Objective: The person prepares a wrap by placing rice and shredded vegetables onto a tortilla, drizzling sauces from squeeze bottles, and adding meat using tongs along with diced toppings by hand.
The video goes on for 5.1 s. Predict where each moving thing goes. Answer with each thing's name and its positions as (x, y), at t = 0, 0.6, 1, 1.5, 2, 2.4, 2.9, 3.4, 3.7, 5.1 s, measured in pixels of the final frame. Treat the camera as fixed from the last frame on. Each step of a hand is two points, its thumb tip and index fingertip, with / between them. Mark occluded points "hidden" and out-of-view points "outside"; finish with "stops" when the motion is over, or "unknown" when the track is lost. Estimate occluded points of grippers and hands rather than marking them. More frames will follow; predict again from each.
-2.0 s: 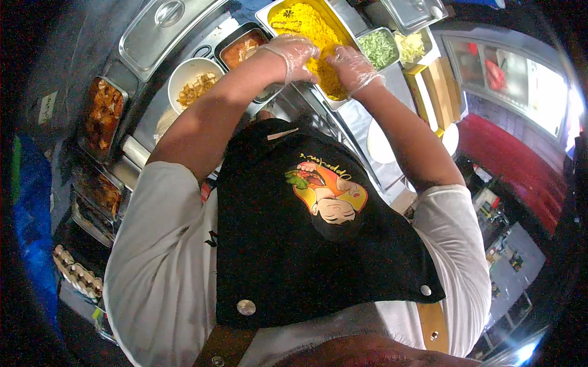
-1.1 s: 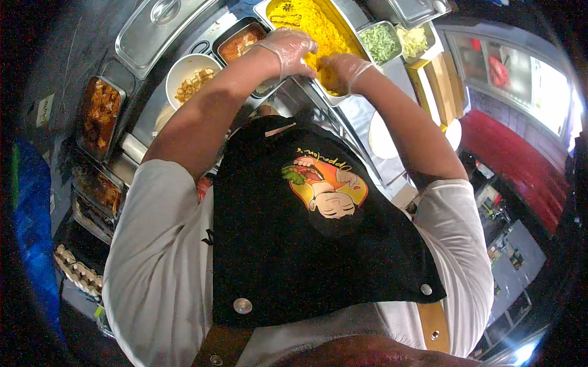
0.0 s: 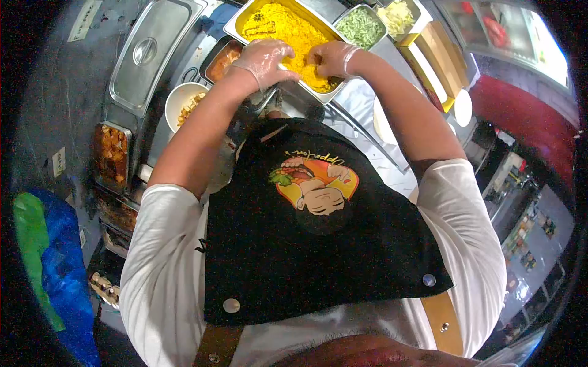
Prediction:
small clear plastic portion cup: (313, 61) (308, 47) (300, 52) (303, 54) (304, 52) (297, 44) (300, 47) (299, 48) (298, 48) (295, 38)
portion of yellow rice: (310, 61) (307, 46) (300, 51) (303, 53) (304, 51) (298, 43) (300, 47) (300, 48) (299, 48) (298, 37)
left hand: (295, 76)/(289, 55) (307, 72)/(298, 39) (303, 82)/(303, 46) (307, 80)/(307, 42) (306, 79)/(304, 38) (312, 63)/(294, 16) (307, 62)/(299, 15) (300, 62)/(301, 11) (313, 67)/(301, 13) (316, 57)/(303, 20)
right hand: (318, 73)/(311, 63) (322, 46)/(318, 42) (310, 55)/(311, 54) (311, 65)/(312, 59) (319, 48)/(318, 47) (313, 47)/(309, 43) (299, 47)/(308, 40) (297, 40)/(308, 36) (298, 41)/(302, 41) (291, 66)/(298, 42)

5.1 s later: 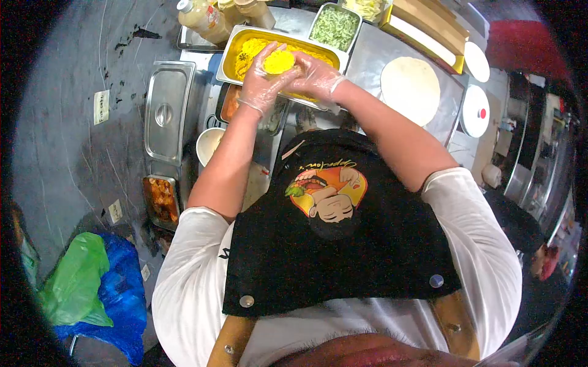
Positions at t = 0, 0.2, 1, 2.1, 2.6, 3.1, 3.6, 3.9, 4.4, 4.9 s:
small clear plastic portion cup: (278, 62) (279, 64) (289, 72) (412, 88) (422, 94) (429, 96) (306, 76) (306, 76) hidden hidden
portion of yellow rice: (278, 61) (279, 63) (288, 73) (412, 86) (419, 94) (416, 94) (416, 94) (416, 94) (416, 94) (422, 91)
left hand: (299, 73)/(277, 44) (296, 76)/(272, 44) (274, 58)/(274, 56) (267, 61)/(259, 52) (281, 69)/(269, 55) (272, 86)/(259, 80) (253, 89)/(248, 85) (248, 77)/(244, 73) (339, 48)/(329, 41) (421, 97)/(426, 91)
right hand: (283, 88)/(283, 65) (278, 84)/(278, 58) (292, 92)/(289, 66) (409, 102)/(408, 87) (424, 104)/(428, 90) (430, 104)/(430, 87) (337, 113)/(327, 75) (403, 226)/(421, 207) (476, 238)/(487, 228) (430, 109)/(430, 101)

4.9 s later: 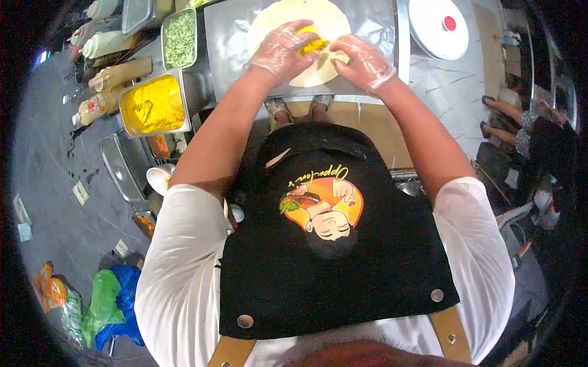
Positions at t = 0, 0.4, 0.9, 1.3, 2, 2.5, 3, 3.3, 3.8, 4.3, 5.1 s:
portion of yellow rice: (311, 40) (303, 46) (292, 47) (306, 49) (317, 50) (303, 50) (310, 50) (311, 51) (309, 50) (307, 52) (310, 55)
left hand: (311, 50)/(316, 37) (293, 57)/(297, 45) (284, 57)/(285, 38) (290, 59)/(289, 47) (304, 60)/(304, 46) (286, 57)/(284, 44) (292, 62)/(287, 32) (287, 73)/(278, 44) (292, 63)/(296, 47) (304, 63)/(305, 45) (298, 67)/(309, 51)
right hand: (335, 59)/(331, 47) (321, 58)/(314, 47) (307, 61)/(298, 49) (332, 59)/(326, 48) (342, 62)/(336, 53) (330, 61)/(323, 50) (337, 58)/(329, 31) (338, 70)/(335, 41) (329, 63)/(322, 49) (324, 63)/(313, 50) (329, 65)/(319, 53)

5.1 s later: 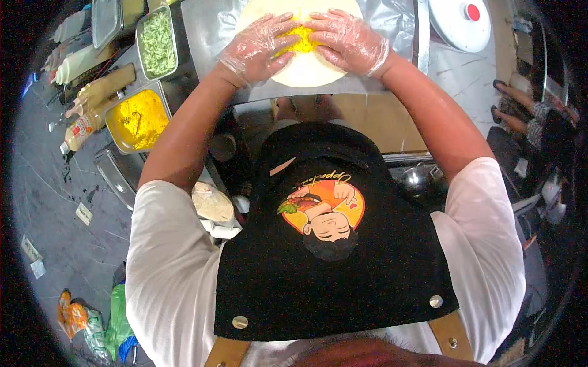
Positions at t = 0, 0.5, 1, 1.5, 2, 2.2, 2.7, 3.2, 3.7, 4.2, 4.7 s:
portion of yellow rice: (300, 39) (303, 36) (287, 36) (299, 35) stops
handful of shredded green vegetables: hidden hidden hidden hidden hidden hidden hidden hidden hidden (149, 37) (156, 47)
left hand: (289, 54)/(299, 36) (287, 52)/(297, 27) (281, 33)/(277, 6) (296, 45)/(289, 12) (284, 70)/(256, 43) (280, 70)/(251, 46) (190, 162)/(190, 149) (152, 201)/(151, 190) (149, 195)/(150, 184) stops
right hand: (324, 49)/(311, 36) (333, 42)/(317, 26) (306, 51)/(289, 35) (323, 35)/(306, 17) (341, 52)/(331, 26) (345, 49)/(336, 26) (228, 38)/(232, 27) (157, 49)/(155, 44) (165, 45)/(159, 42) (152, 46)/(151, 40) (161, 53)/(154, 48)

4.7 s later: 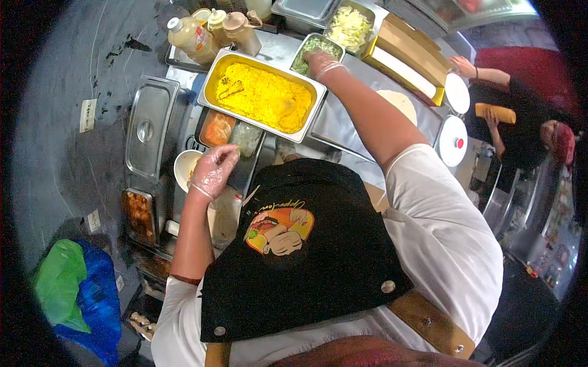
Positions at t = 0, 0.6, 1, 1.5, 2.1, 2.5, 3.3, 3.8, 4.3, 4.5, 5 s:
handful of shredded green vegetables: (310, 61) (315, 60) (341, 72) (385, 114) (395, 120) (390, 121) (382, 118) (393, 120) stops
left hand: (236, 155)/(235, 150) (237, 150)/(237, 144) (255, 133)/(255, 128) (385, 107)/(386, 100) (396, 121)/(401, 116) (395, 118)/(394, 115) (379, 122)/(380, 114) (387, 117)/(387, 109) (395, 125)/(398, 114) (392, 125)/(395, 117) (387, 136)/(384, 126)
right hand: (312, 69)/(305, 59) (310, 56)/(311, 51) (340, 67)/(338, 62) (393, 120)/(386, 111) (415, 131)/(406, 121) (406, 132)/(400, 122) (395, 128)/(391, 123) (417, 126)/(414, 115) (405, 135)/(400, 121) (404, 135)/(400, 123) (414, 135)/(410, 127)

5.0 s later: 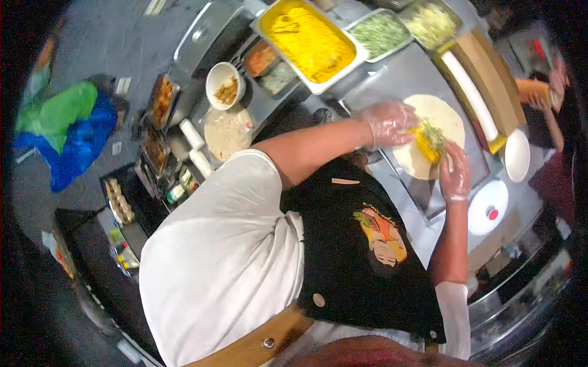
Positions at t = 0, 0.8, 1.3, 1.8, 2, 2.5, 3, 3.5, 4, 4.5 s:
handful of diced white onion: hidden hidden (268, 81) (266, 87) (263, 88) (266, 85) (272, 82) (256, 71) (411, 129) (431, 136)
left hand: (412, 139)/(415, 128) (272, 95)/(274, 100) (271, 93)/(274, 99) (267, 91)/(271, 98) (267, 92)/(270, 99) (263, 88)/(271, 96) (265, 89)/(268, 97) (256, 92)/(260, 101) (328, 126)/(328, 130) (421, 128)/(428, 122)
right hand: (446, 160)/(445, 148) (276, 78)/(277, 65) (270, 89)/(270, 80) (265, 97)/(266, 91) (263, 96)/(266, 90) (261, 92)/(269, 88) (264, 89)/(279, 88) (252, 56)/(253, 61) (404, 126)/(407, 125) (439, 153)/(438, 140)

